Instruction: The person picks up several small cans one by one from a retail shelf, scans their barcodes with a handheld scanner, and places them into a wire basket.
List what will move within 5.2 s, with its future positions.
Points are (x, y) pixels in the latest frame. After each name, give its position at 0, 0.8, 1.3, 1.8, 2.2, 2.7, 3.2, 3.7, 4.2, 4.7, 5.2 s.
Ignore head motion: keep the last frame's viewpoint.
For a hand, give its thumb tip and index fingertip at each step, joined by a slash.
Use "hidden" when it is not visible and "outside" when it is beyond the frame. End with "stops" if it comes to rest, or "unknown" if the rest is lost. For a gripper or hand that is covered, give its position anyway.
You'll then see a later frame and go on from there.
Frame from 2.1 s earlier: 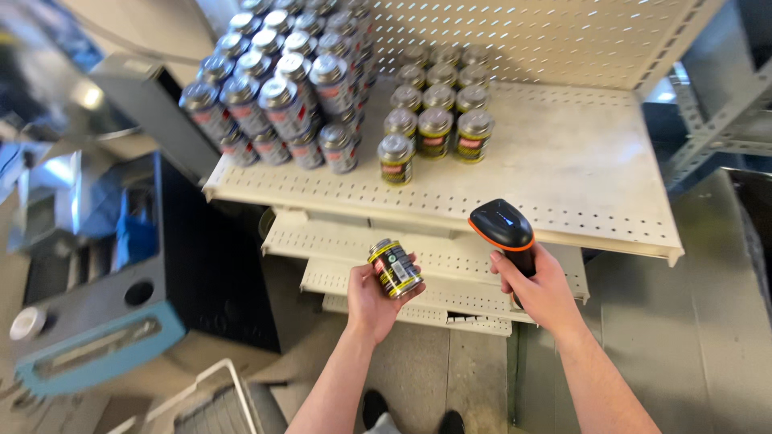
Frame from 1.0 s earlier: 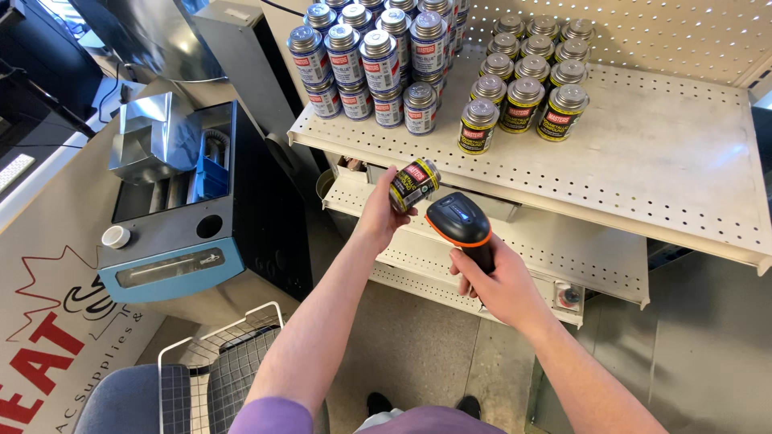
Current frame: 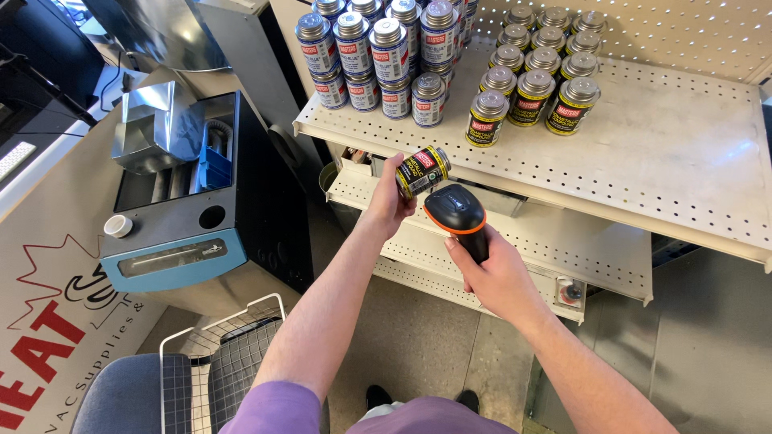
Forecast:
black and orange barcode scanner: (460, 217) (485, 219) (471, 231) (407, 245) (357, 256) (353, 251) (362, 251) (308, 319) (227, 402) (213, 423) (208, 416)
small yellow and black can: (422, 170) (434, 173) (420, 191) (354, 210) (314, 219) (313, 218) (319, 221) (306, 394) outside outside outside
left hand: (403, 153)/(416, 178) (411, 159)/(425, 179) (398, 177)/(411, 196) (334, 196)/(352, 213) (294, 206)/(316, 221) (293, 207)/(316, 220) (309, 207)/(329, 215) (302, 380)/(315, 377) outside outside outside
right hand: (453, 245)/(456, 247) (479, 247)/(484, 254) (469, 261)/(476, 267) (410, 274)/(419, 278) (359, 282)/(371, 288) (356, 278)/(366, 283) (362, 277)/(374, 278) (319, 339)/(329, 336) (236, 418)/(246, 408) outside/(226, 430) (214, 432)/(220, 424)

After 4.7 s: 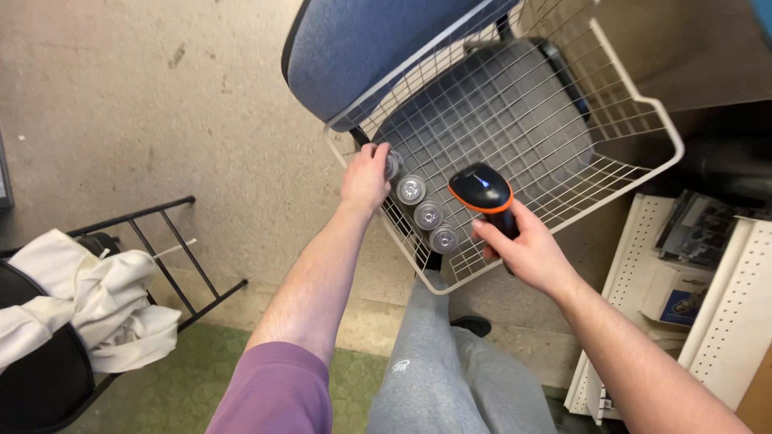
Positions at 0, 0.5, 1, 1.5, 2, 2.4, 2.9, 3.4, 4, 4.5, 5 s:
black and orange barcode scanner: (484, 195) (482, 166) (646, 259) outside outside outside outside outside outside outside outside
left hand: (384, 184)/(386, 150) (387, 171)/(395, 144) (457, 254)/(465, 203) (697, 414)/outside outside outside outside outside outside outside outside
right hand: (474, 225)/(478, 219) (467, 192)/(473, 188) (620, 288)/(618, 276) outside outside outside outside outside outside outside outside

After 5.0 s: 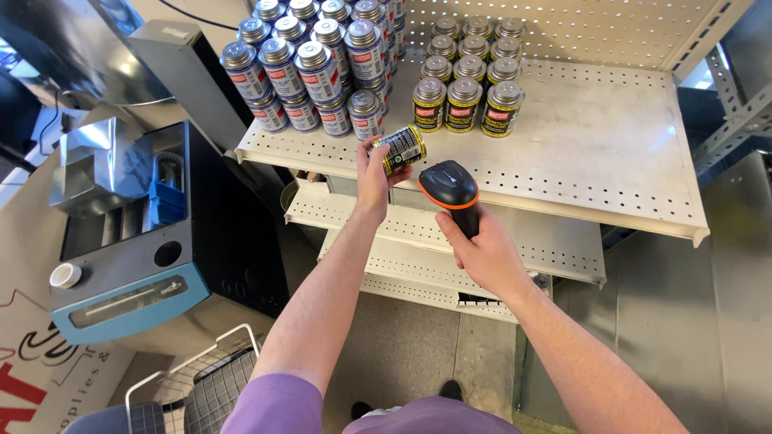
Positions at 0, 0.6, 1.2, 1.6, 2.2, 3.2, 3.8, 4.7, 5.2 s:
black and orange barcode scanner: (451, 193) (403, 216) (269, 332) (214, 433) outside (219, 408) (390, 245) (581, 171) (534, 187)
small yellow and black can: (399, 148) (344, 246) outside outside outside stops
small yellow and black can: (502, 108) (502, 108) (502, 108) (502, 108) (502, 108) (502, 108) (502, 108) (501, 115) (487, 140)
left hand: (385, 146)/(379, 138) (331, 242)/(333, 240) outside outside outside outside (347, 307)/(343, 298) (515, 125)/(493, 89) (485, 148)/(470, 125)
right hand: (443, 218)/(449, 227) (401, 240)/(413, 251) (278, 351)/(291, 351) outside outside (230, 421)/(237, 415) (387, 268)/(392, 257) (564, 193)/(568, 203) (513, 212)/(516, 225)

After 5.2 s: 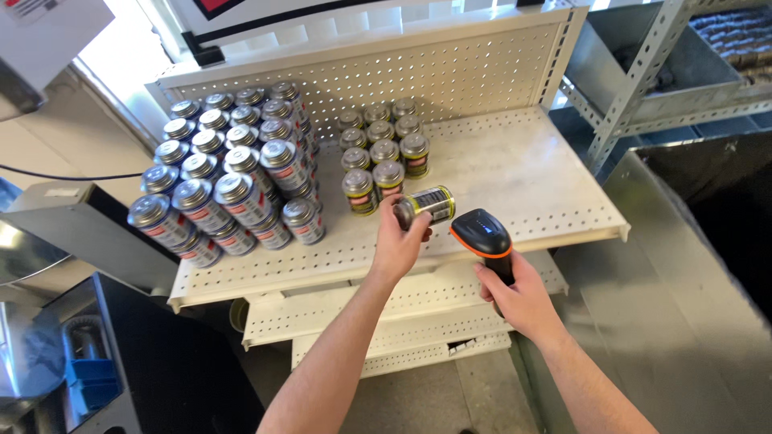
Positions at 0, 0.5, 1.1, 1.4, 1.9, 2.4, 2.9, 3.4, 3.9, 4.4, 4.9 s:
black and orange barcode scanner: (485, 240) (436, 298) (432, 275) (434, 269) (434, 262) (431, 261) (412, 270) (345, 362) outside outside outside
small yellow and black can: (425, 207) (382, 242) (375, 230) (376, 227) (376, 227) (363, 229) (351, 271) outside outside outside outside
left hand: (426, 215)/(403, 197) (365, 232)/(367, 224) (355, 223)/(357, 219) (359, 221)/(357, 217) (357, 224)/(354, 218) (343, 225)/(340, 222) (327, 268)/(328, 262) outside outside outside outside
right hand: (476, 269)/(483, 280) (426, 326)/(436, 343) (430, 310)/(427, 306) (436, 303)/(433, 297) (438, 295)/(435, 291) (436, 293)/(435, 292) (421, 300)/(423, 303) (359, 383)/(357, 377) outside outside outside

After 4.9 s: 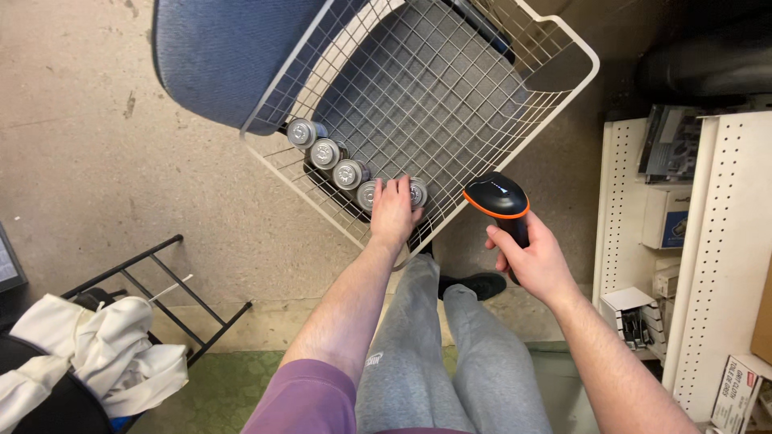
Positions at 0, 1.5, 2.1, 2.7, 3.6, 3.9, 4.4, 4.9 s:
black and orange barcode scanner: (499, 203) outside outside hidden hidden hidden hidden hidden
left hand: (421, 214)/(407, 177) outside outside unknown
right hand: (486, 229)/(491, 236) outside outside outside unknown

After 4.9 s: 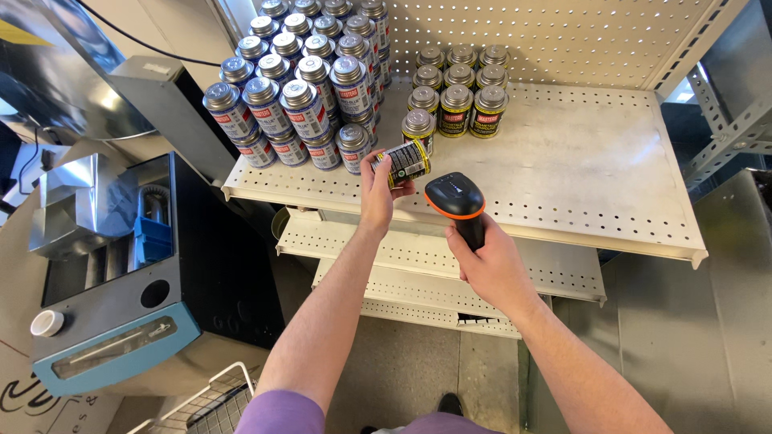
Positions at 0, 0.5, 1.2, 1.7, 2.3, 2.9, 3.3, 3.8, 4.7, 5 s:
black and orange barcode scanner: (458, 204) (456, 206) (334, 308) (270, 419) outside outside (279, 420) (360, 306) (506, 190) (504, 190)
small yellow and black can: (404, 163) (390, 177) (314, 428) outside outside outside outside outside hidden hidden
left hand: (385, 157)/(382, 151) (367, 172)/(366, 167) (299, 428)/(301, 427) outside outside outside outside (339, 371)/(323, 355) (443, 140)/(394, 115) (433, 136)/(396, 122)
right hand: (450, 233)/(452, 236) (453, 236)/(455, 236) (339, 331)/(354, 338) outside outside outside outside/(296, 431) (362, 327)/(370, 325) (493, 214)/(502, 224) (487, 214)/(497, 227)

